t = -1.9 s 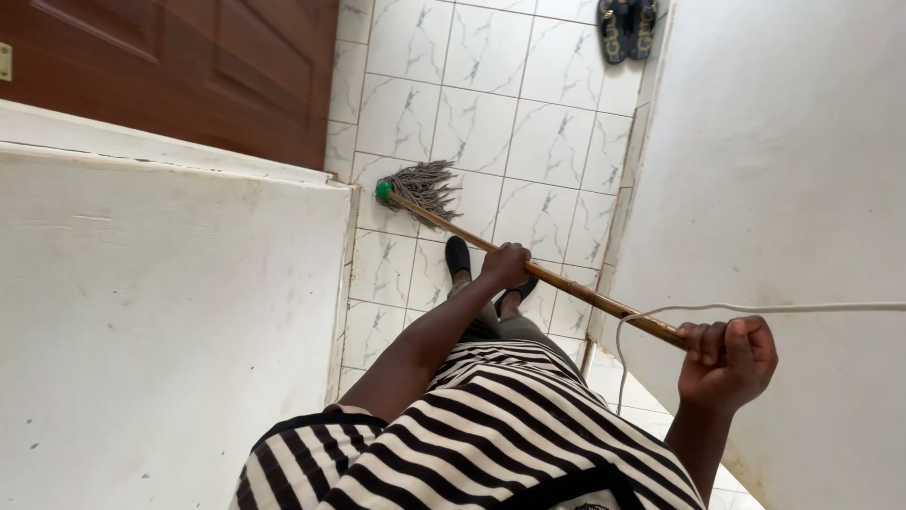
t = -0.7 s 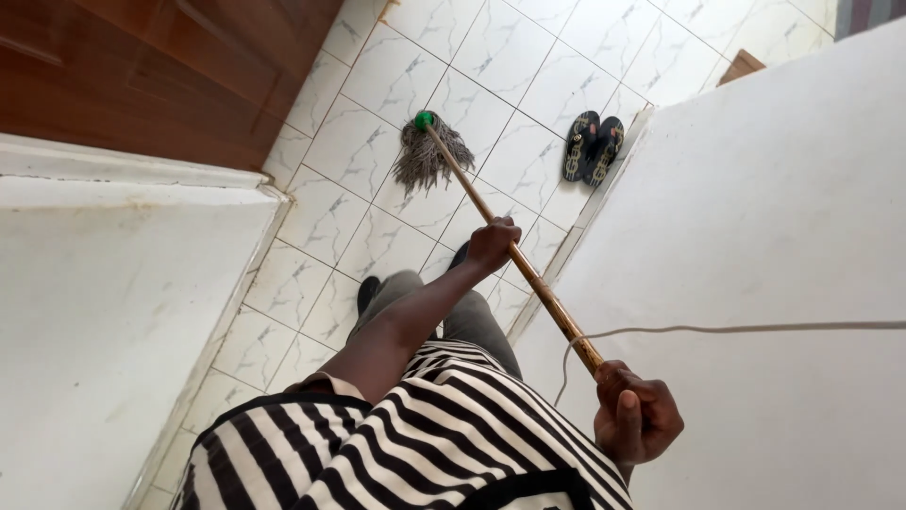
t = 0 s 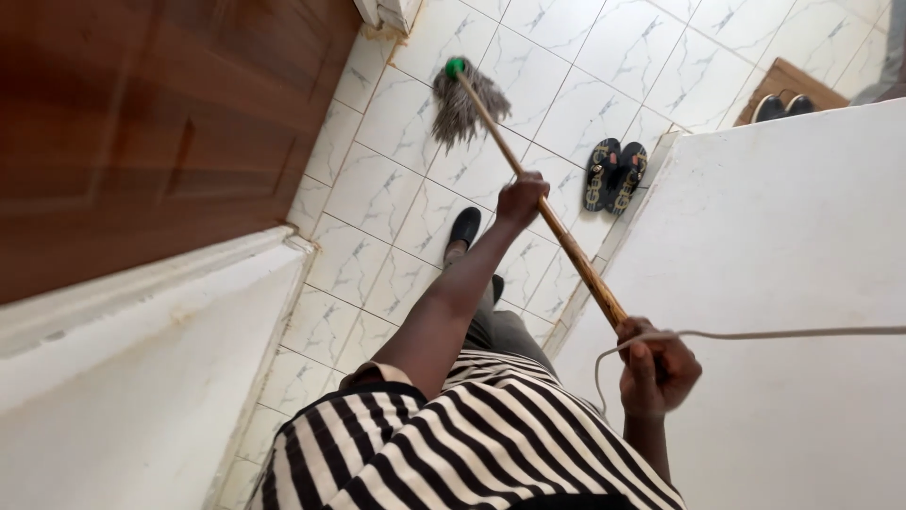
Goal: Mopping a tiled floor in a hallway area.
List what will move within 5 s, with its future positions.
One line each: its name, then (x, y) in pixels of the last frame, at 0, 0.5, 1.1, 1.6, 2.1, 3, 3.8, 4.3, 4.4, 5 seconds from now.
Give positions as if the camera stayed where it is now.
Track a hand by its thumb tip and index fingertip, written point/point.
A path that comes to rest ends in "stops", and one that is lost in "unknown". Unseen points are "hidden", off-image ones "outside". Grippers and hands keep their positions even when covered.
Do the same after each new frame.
wooden-handled string mop: (514, 164) (502, 110) (607, 166) (628, 205) (576, 306) (625, 401) (421, 369) (337, 419) (330, 432) (309, 500)
left hand: (541, 193)/(541, 198) (524, 153)/(527, 158) (591, 217)/(597, 222) (593, 267)/(601, 270) (570, 371)/(569, 369) (612, 405)/(612, 409) (467, 373)/(469, 374) (407, 394)/(406, 393) (404, 402)/(401, 401) (380, 445)/(385, 447)
right hand: (643, 342)/(635, 347) (701, 258)/(675, 273) (710, 385)/(676, 369) (790, 459)/(734, 447) outside outside outside outside outside outside

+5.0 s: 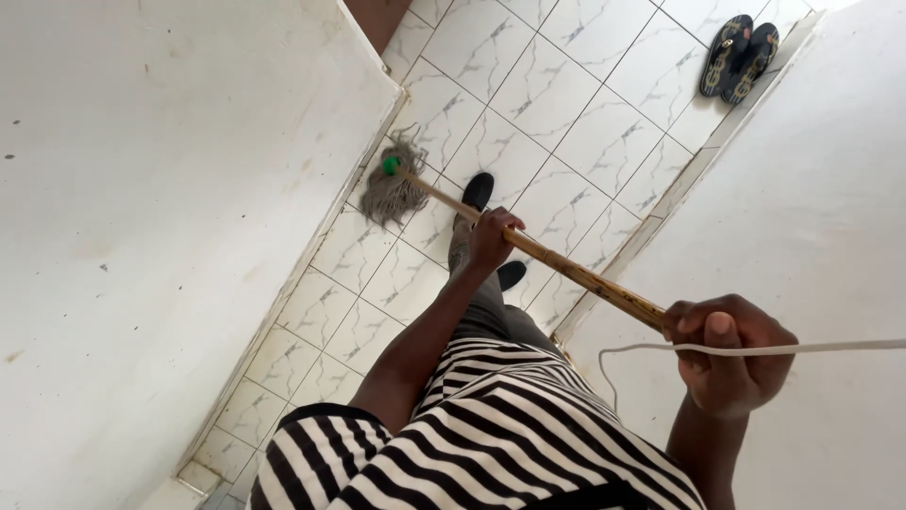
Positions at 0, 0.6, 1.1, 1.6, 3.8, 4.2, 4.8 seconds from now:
wooden-handled string mop: (473, 215) (513, 129) (456, 155) (486, 178) (534, 275) (549, 200) (551, 133)
left hand: (514, 224)/(520, 226) (558, 157)/(560, 161) (503, 172)/(507, 169) (530, 212)/(529, 214) (595, 345)/(589, 336) (593, 263)/(588, 252) (591, 179)/(580, 180)
right hand: (732, 317)/(688, 336) (818, 208)/(768, 248) (775, 79)/(738, 137) (791, 268)/(748, 277) unknown

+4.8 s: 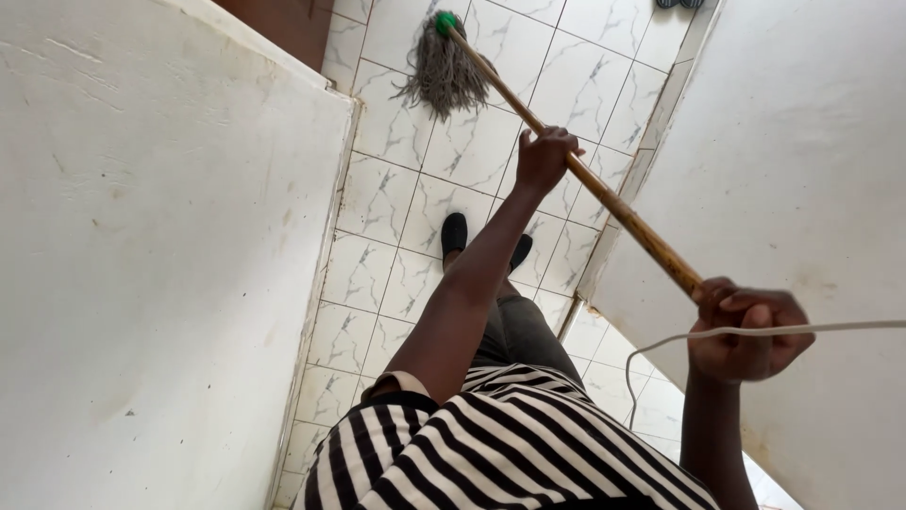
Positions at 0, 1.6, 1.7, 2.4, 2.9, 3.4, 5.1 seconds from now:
wooden-handled string mop: (532, 122) (544, 118) (550, 124) (547, 188) (494, 258) (568, 281) (650, 325)
left hand: (581, 149)/(571, 153) (579, 139)/(571, 147) (585, 149)/(578, 156) (605, 203)/(605, 211) (546, 238)/(548, 236) (615, 268)/(597, 267) (685, 370)/(688, 359)
right hand: (766, 314)/(737, 309) (677, 322)/(668, 330) (658, 342)/(654, 351) unknown

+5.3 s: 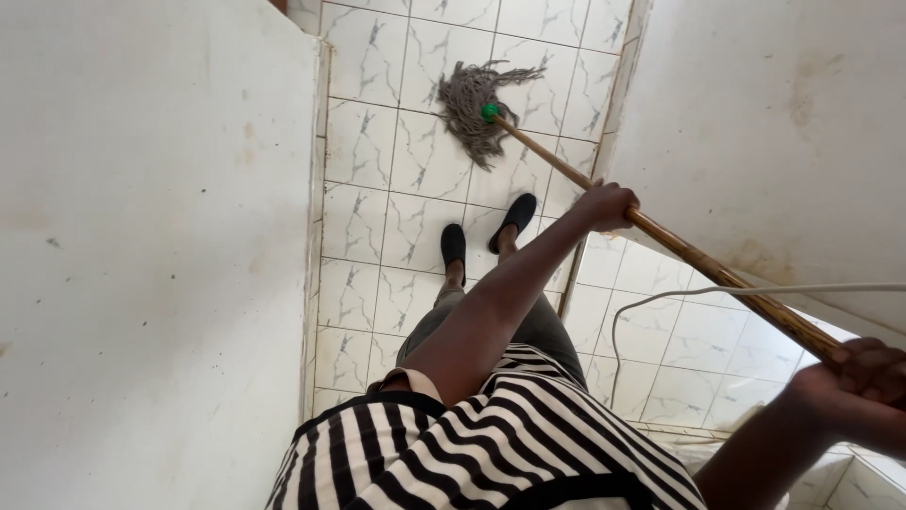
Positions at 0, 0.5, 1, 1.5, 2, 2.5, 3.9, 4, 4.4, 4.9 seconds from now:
wooden-handled string mop: (582, 181) (408, 162) (349, 209) (387, 211) (479, 216) (488, 287) (406, 247) (394, 243) (403, 230) (495, 247)
left hand: (630, 225)/(633, 211) (485, 147)/(474, 160) (421, 157)/(417, 171) (475, 194)/(459, 207) (518, 194)/(503, 198) (509, 245)/(504, 233) (469, 243)/(456, 250) (458, 238)/(446, 247) (461, 235)/(452, 242) (546, 287)/(532, 283)
right hand: outside/(872, 405) (640, 253)/(607, 261) (522, 94)/(531, 154) (568, 353)/(579, 365) (603, 370)/(605, 380) (683, 388)/(657, 395) (650, 382)/(615, 377) (627, 383)/(595, 390) (601, 409)/(590, 420) outside

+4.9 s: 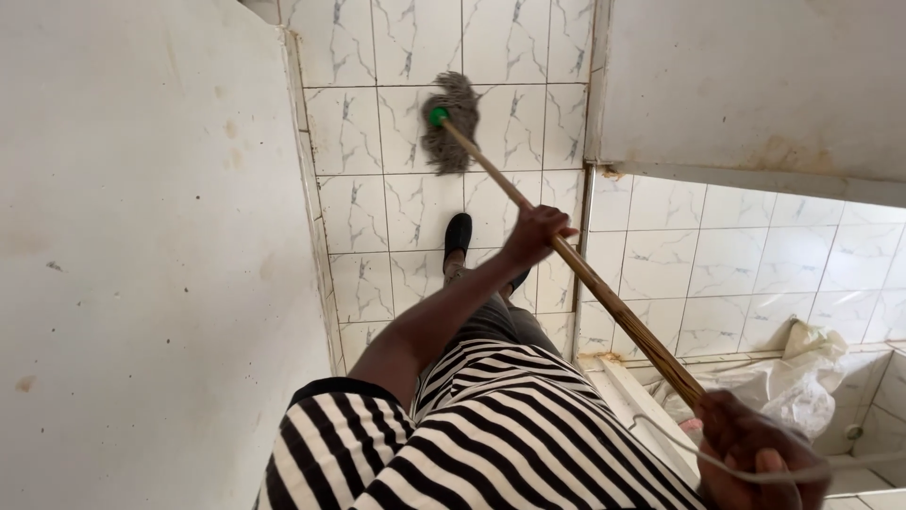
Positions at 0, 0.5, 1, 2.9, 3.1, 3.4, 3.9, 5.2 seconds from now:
wooden-handled string mop: (520, 200) (576, 222) (456, 209) (603, 256) (570, 228) (525, 192) (446, 150) (368, 229)
left hand: (576, 233)/(561, 233) (634, 264)/(618, 260) (489, 226)/(486, 224) (645, 305)/(646, 309) (604, 254)/(602, 257) (562, 212)/(562, 212) (493, 141)/(493, 142) (392, 197)/(391, 194)
right hand: (813, 463)/(787, 455) outside/(857, 489) (698, 334)/(673, 335) unknown

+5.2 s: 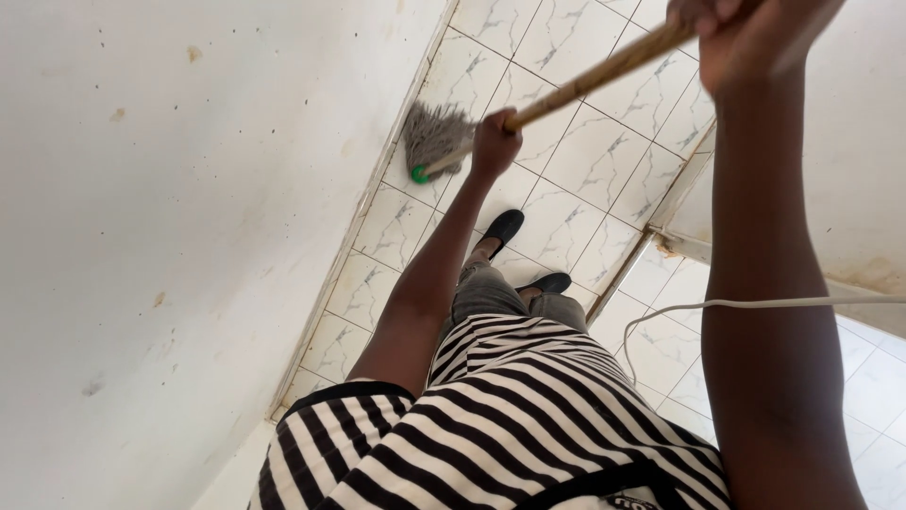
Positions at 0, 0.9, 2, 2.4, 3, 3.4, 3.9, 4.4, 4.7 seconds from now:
wooden-handled string mop: (476, 144) (554, 179) (545, 227) (610, 278) (709, 362) (634, 332) (557, 275) (434, 234) (415, 260)
left hand: (516, 126)/(516, 123) (576, 225)/(575, 226) (545, 264)/(548, 266) (596, 305)/(603, 304) (696, 389)/(716, 385) (648, 373)/(651, 367) (592, 320)/(591, 313) (500, 223)/(489, 228) (480, 236)/(474, 241)

